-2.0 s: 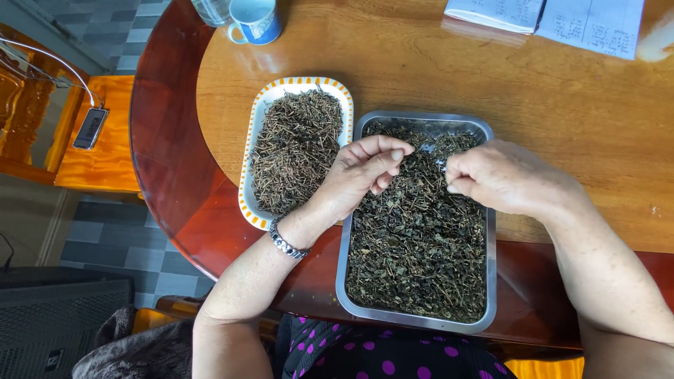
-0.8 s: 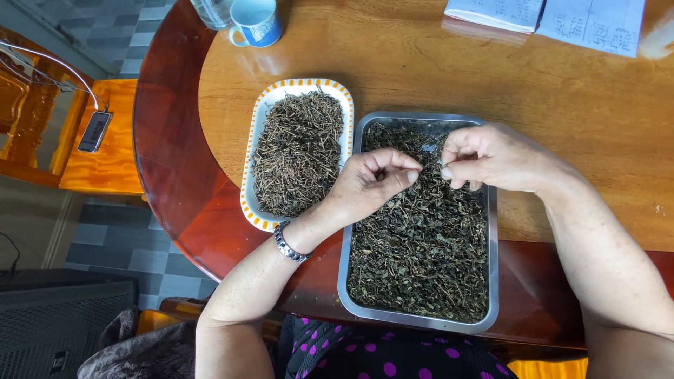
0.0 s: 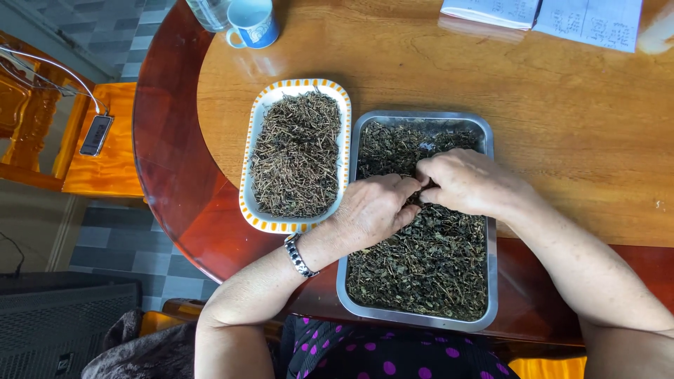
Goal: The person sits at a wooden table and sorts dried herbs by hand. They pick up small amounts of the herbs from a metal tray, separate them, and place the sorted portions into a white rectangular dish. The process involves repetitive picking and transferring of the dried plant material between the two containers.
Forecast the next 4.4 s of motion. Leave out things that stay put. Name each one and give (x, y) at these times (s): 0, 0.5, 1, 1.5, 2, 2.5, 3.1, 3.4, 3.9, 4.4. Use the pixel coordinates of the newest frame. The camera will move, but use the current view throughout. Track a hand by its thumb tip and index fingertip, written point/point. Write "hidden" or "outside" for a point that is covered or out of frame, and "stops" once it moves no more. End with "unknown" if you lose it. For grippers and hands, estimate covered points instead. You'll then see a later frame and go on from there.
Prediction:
small bunch of dried herb stems: hidden hidden (408, 170) (386, 164) (377, 167) (406, 165) (412, 163) (409, 163) (390, 160) (385, 159)
left hand: (413, 204)/(415, 191) (413, 201)/(415, 194) (412, 171)/(414, 179) (383, 141)/(390, 147) (382, 139)/(385, 141) (411, 168)/(412, 162) (414, 172)/(404, 167) (411, 167)/(411, 164) (389, 143)/(395, 150) (387, 148)/(389, 146)
right hand: (427, 191)/(424, 187) (446, 172)/(443, 177) (440, 170)/(437, 170) (425, 187)/(423, 182) (386, 205)/(387, 206) (416, 171)/(407, 168) (417, 157)/(414, 172) (421, 155)/(413, 170) (426, 178)/(426, 154) (425, 159)/(419, 154)

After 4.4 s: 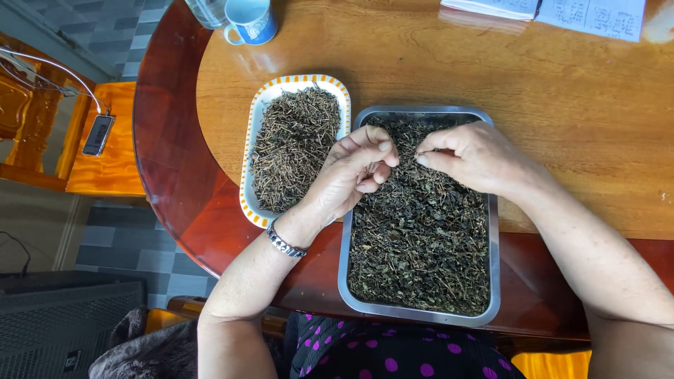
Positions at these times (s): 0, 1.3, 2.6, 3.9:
left hand: (385, 144)/(387, 142) (386, 174)/(387, 181) (371, 183)/(364, 175) (386, 174)/(384, 181)
right hand: (424, 155)/(419, 150) (414, 163)/(419, 170) (434, 155)/(428, 161) (435, 172)/(432, 174)

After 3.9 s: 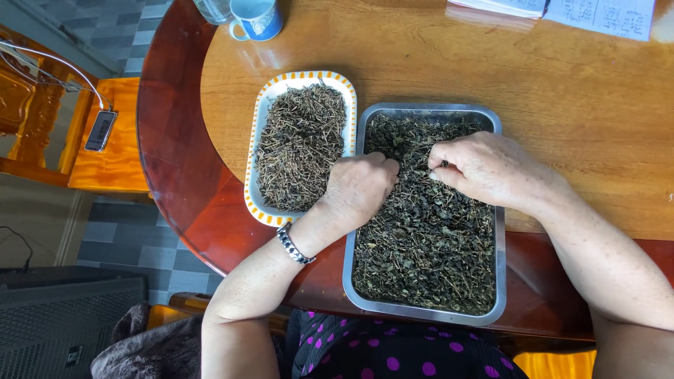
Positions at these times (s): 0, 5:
right hand: (440, 170)/(438, 172) (412, 142)/(410, 141)

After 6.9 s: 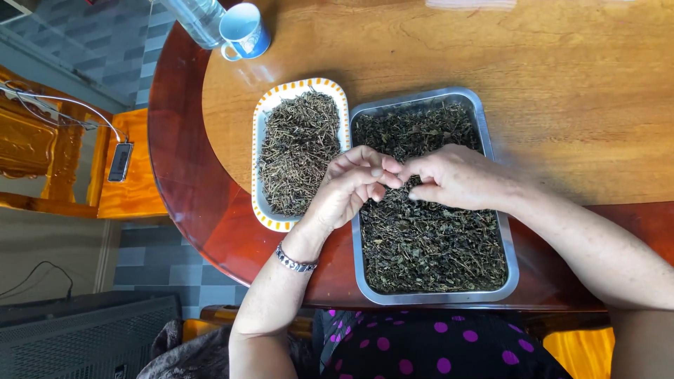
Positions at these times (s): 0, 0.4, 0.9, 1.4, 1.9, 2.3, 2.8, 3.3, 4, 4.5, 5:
small bunch of dried herb stems: (379, 172) (374, 169) (387, 171) (401, 174) (370, 162) (366, 164) (374, 168) (397, 180) (383, 164) (387, 164) (395, 167)
left hand: (381, 171)/(380, 170) (373, 169)/(373, 161) (387, 172)/(387, 170) (402, 179)/(406, 168) (373, 156)/(371, 159) (363, 150)/(368, 152) (374, 159)/(380, 156) (392, 164)/(419, 168) (379, 156)/(397, 156) (385, 160)/(401, 160) (396, 167)/(406, 164)
right hand: (412, 190)/(405, 184) (415, 179)/(409, 182) (411, 180)/(407, 184) (410, 173)/(409, 182) (448, 142)/(442, 137) (449, 153)/(441, 155) (442, 161)/(438, 164) (410, 180)/(410, 186) (435, 168)/(431, 164) (434, 149)/(433, 155) (437, 147)/(430, 149)

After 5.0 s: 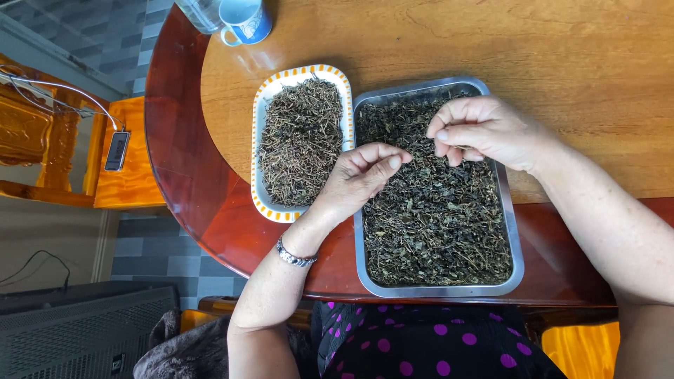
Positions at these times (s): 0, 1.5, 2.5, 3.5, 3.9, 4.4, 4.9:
small bunch of dried herb stems: (399, 158) (411, 162) (389, 149) hidden hidden hidden hidden
pinch of dried herb stems: hidden (418, 162) hidden (458, 132) (454, 129) (447, 136) (440, 143)
left hand: (400, 158)/(410, 156) (408, 170)/(409, 161) (391, 133)/(400, 132) (414, 170)/(418, 170) (397, 156)/(411, 149) (374, 176)/(375, 174) (402, 151)/(409, 145)
right hand: (442, 138)/(435, 141) (429, 161)/(426, 160) (425, 161)/(419, 153) (443, 120)/(439, 126) (448, 126)/(439, 126) (432, 167)/(429, 163) (445, 146)/(436, 146)

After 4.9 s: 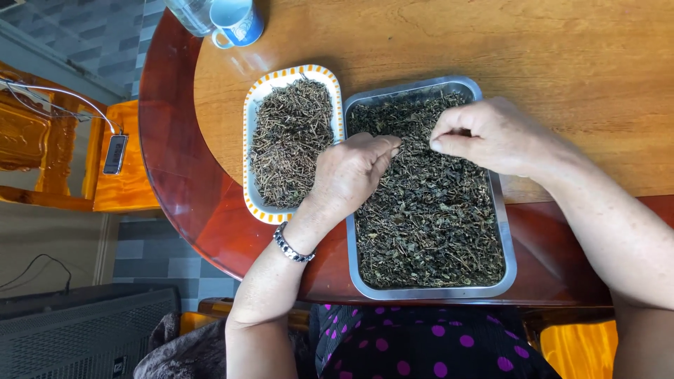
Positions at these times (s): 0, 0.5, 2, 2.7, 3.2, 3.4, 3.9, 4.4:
small bunch of dried herb stems: hidden hidden hidden hidden (397, 148) (378, 144) hidden hidden
pinch of dried herb stems: (432, 142) hidden (442, 133) (428, 130) (424, 146) (425, 131) (430, 137) hidden
left hand: (393, 151)/(400, 145) (389, 160)/(394, 163) (405, 159)/(407, 153) (398, 170)/(397, 171) (401, 151)/(403, 147) (383, 136)/(386, 136) (391, 156)/(395, 153) (377, 156)/(381, 163)
right hand: (437, 146)/(428, 145) (430, 171)/(433, 176) (437, 123)/(432, 135) (437, 130)/(428, 136) (430, 146)/(428, 147) (433, 130)/(429, 132) (440, 132)/(433, 138) (446, 157)/(446, 161)

